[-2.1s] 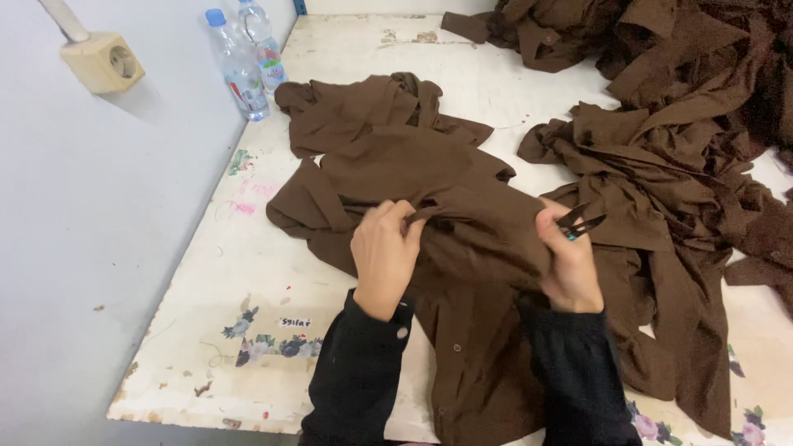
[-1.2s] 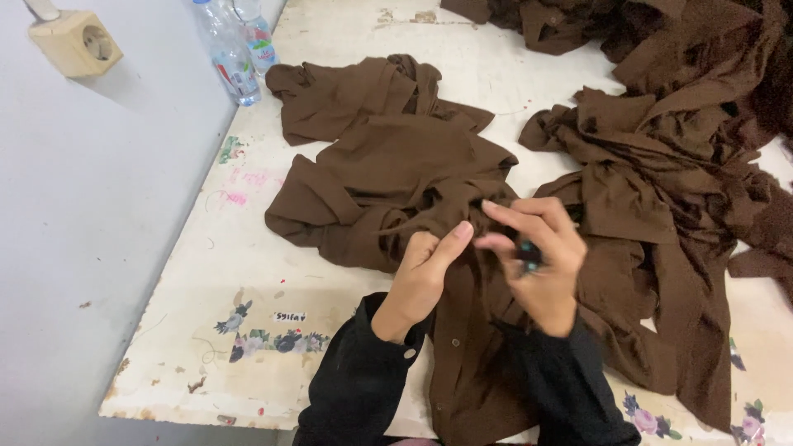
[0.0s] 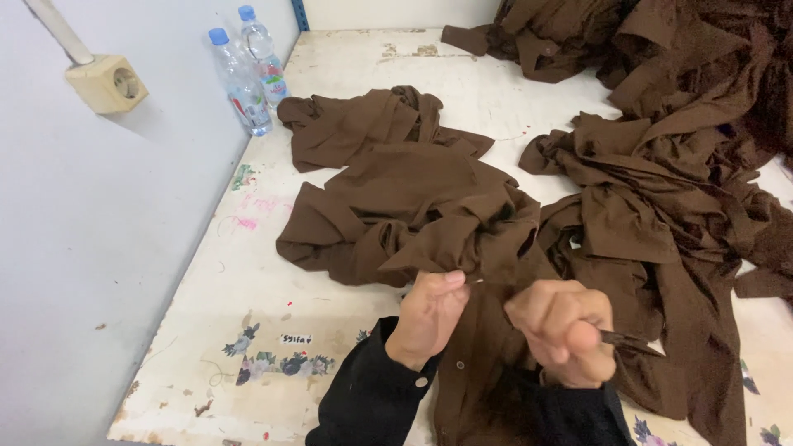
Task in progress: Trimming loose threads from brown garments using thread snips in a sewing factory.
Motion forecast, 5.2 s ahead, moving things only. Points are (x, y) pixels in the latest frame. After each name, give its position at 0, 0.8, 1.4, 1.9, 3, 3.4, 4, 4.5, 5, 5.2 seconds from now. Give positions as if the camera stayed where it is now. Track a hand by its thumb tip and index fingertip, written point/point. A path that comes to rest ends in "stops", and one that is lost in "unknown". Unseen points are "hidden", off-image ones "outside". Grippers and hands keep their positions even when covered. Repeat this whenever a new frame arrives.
teal-handled thread snips: (610, 337) (536, 290) (521, 289) (526, 292) (574, 233) (602, 253) (556, 270) (531, 267) (540, 281) (532, 290)
brown button-up shirt: (444, 254) (443, 255) (442, 256) (440, 255) (451, 265) (451, 261) (454, 252) (444, 258) (456, 264) (463, 262)
left hand: (461, 277)/(463, 289) (451, 278)/(486, 274) (460, 282)/(454, 306) (461, 285)/(433, 300) (462, 258)/(452, 267) (438, 249)/(447, 257) (484, 269)/(492, 256) (488, 284)/(483, 281) (483, 286)/(487, 297) (486, 285)/(489, 296)
right hand: (560, 329)/(550, 349) (504, 294)/(525, 279) (498, 295)/(505, 280) (507, 294)/(512, 285) (529, 219)/(536, 225) (541, 244)/(537, 238) (508, 262)/(504, 269) (498, 275)/(492, 240) (527, 301)/(513, 271) (508, 300)/(505, 275)

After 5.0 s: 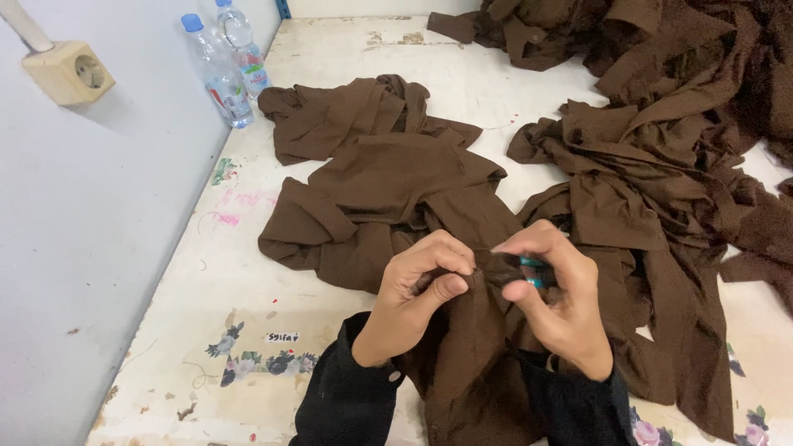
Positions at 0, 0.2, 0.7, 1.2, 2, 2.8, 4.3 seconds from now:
teal-handled thread snips: (523, 269) (515, 279) (508, 275) (505, 310) (487, 268) (538, 242) (558, 255)
brown button-up shirt: (436, 254) (444, 252) (440, 252) (420, 254) (409, 255) (421, 255) (417, 256)
left hand: (464, 276)/(469, 287) (467, 275)/(471, 286) (467, 273)/(473, 284) (373, 211)/(391, 221) (384, 220)/(400, 223) (402, 227)/(398, 209) (440, 226)/(451, 248)
right hand: (509, 291)/(496, 259) (490, 289)/(487, 264) (485, 276)/(489, 268) (451, 332)/(465, 281) (453, 249)/(452, 272) (491, 223)/(483, 235) (561, 227)/(549, 248)

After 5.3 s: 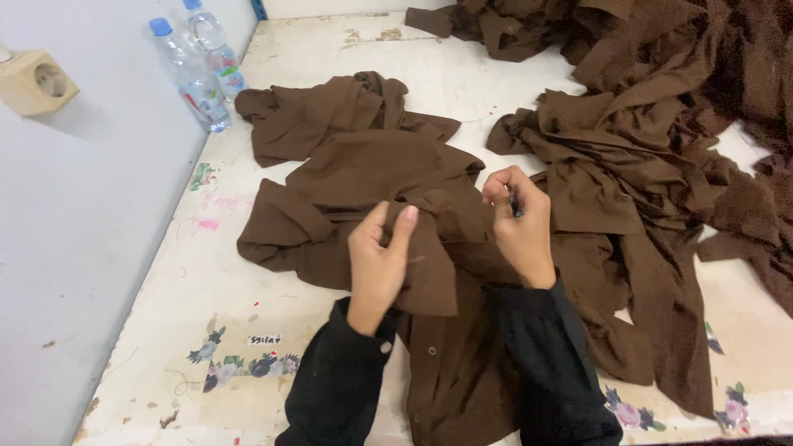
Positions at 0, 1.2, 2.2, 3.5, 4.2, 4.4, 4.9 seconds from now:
teal-handled thread snips: (514, 202) (529, 294) (452, 295) (544, 277) (515, 316) (524, 310) (514, 298)
left hand: (409, 213)/(415, 214) (425, 278)/(427, 287) (430, 284)/(436, 290) (455, 302)/(450, 275) (460, 318)/(467, 298) (456, 321)/(450, 281) (448, 308)/(426, 259)
right hand: (490, 177)/(486, 201) (491, 278)/(489, 283) (447, 294)/(447, 288) (519, 272)/(523, 248) (478, 290)/(478, 292) (501, 290)/(493, 294) (494, 317)/(498, 283)

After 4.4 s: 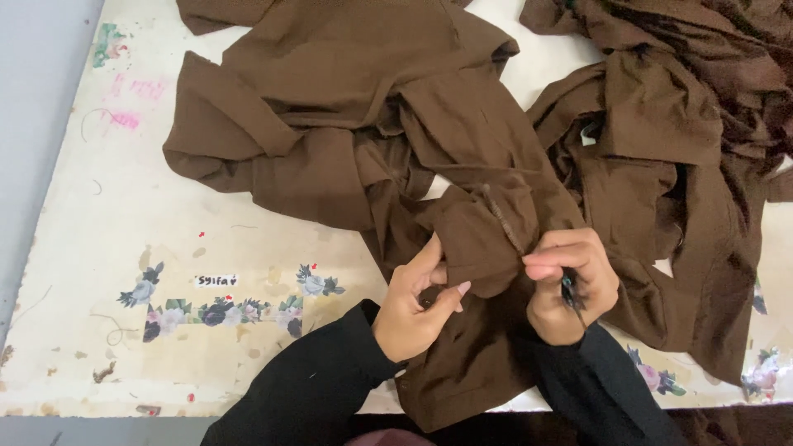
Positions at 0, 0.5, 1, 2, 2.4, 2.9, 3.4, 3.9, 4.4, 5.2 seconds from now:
teal-handled thread snips: (571, 295) (556, 272) (519, 260) (484, 277) (546, 233) (567, 173) (548, 201) (493, 282) (479, 269) (489, 251)
brown button-up shirt: (428, 167) (428, 171) (425, 171) (413, 176) (409, 203) (395, 203) (400, 186) (391, 181) (398, 180) (407, 179)
left hand: (463, 285)/(460, 232) (456, 275)/(429, 202) (456, 274)/(426, 202) (394, 231)/(416, 212) (427, 257)/(431, 225) (373, 182)/(368, 185) (408, 232)/(419, 244) (423, 256)/(431, 271) (429, 257)/(431, 265) (438, 239)/(441, 245)
right hand: (543, 266)/(523, 261) (526, 301)/(532, 245) (495, 261)/(507, 240) (473, 236)/(455, 269) (532, 226)/(524, 244) (527, 191)/(549, 182) (500, 195)/(521, 180) (464, 245)/(456, 232) (457, 239)/(441, 235) (452, 239)/(451, 235)

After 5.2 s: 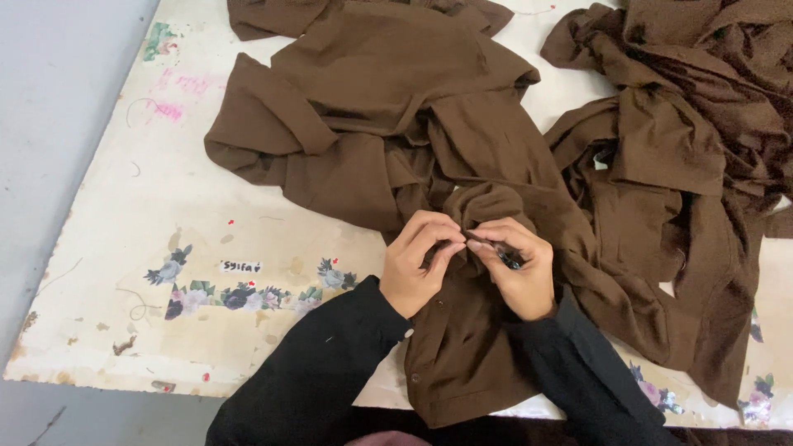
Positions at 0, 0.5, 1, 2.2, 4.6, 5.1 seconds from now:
teal-handled thread snips: (504, 253) (511, 255) (506, 254) (585, 257) hidden (735, 218)
brown button-up shirt: (434, 180) (434, 181) (442, 184) (452, 202) (449, 279) (464, 293)
left hand: (460, 236)/(463, 241) (457, 242)/(480, 240) (462, 253)/(463, 244) (338, 201)/(297, 200) (166, 215)/(138, 182) (227, 140)/(228, 141)
right hand: (471, 240)/(470, 236) (472, 257)/(477, 253) (467, 258)/(472, 254) (547, 234)/(565, 211) unknown

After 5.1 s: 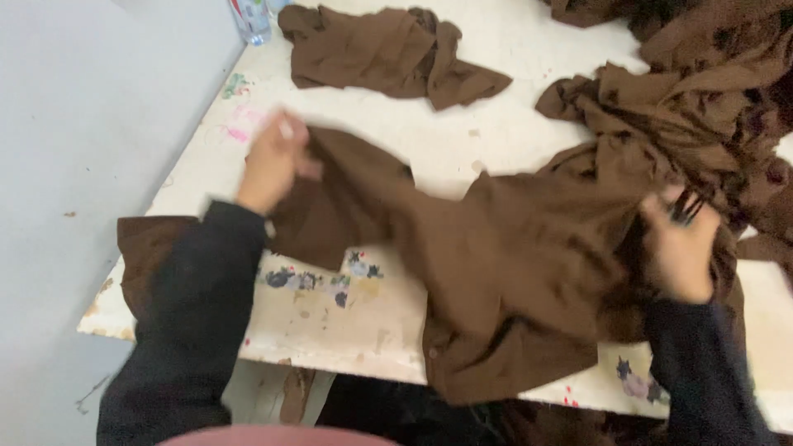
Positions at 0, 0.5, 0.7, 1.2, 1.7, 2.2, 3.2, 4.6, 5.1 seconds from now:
teal-handled thread snips: (686, 208) (775, 254) (729, 229) (548, 238) outside (537, 206) (551, 235) (518, 241) (490, 239)
brown button-up shirt: (471, 260) (484, 241) (474, 243) (482, 235) (557, 234) (509, 239) (485, 226) (472, 209) (473, 209)
left hand: (300, 129)/(301, 130) (308, 202)/(303, 199) (354, 199)/(349, 190) (507, 314)/(490, 223) (337, 69)/(346, 54) (482, 200)/(485, 192) (475, 227)/(459, 218) (458, 213)/(450, 225) (463, 214)/(455, 225)
right hand: (649, 197)/(659, 204) (749, 237)/(771, 215) (683, 205)/(681, 201) (515, 228)/(525, 236) outside (514, 197)/(498, 190) (519, 222)/(514, 213) (494, 257)/(504, 221) (480, 245)/(478, 232)

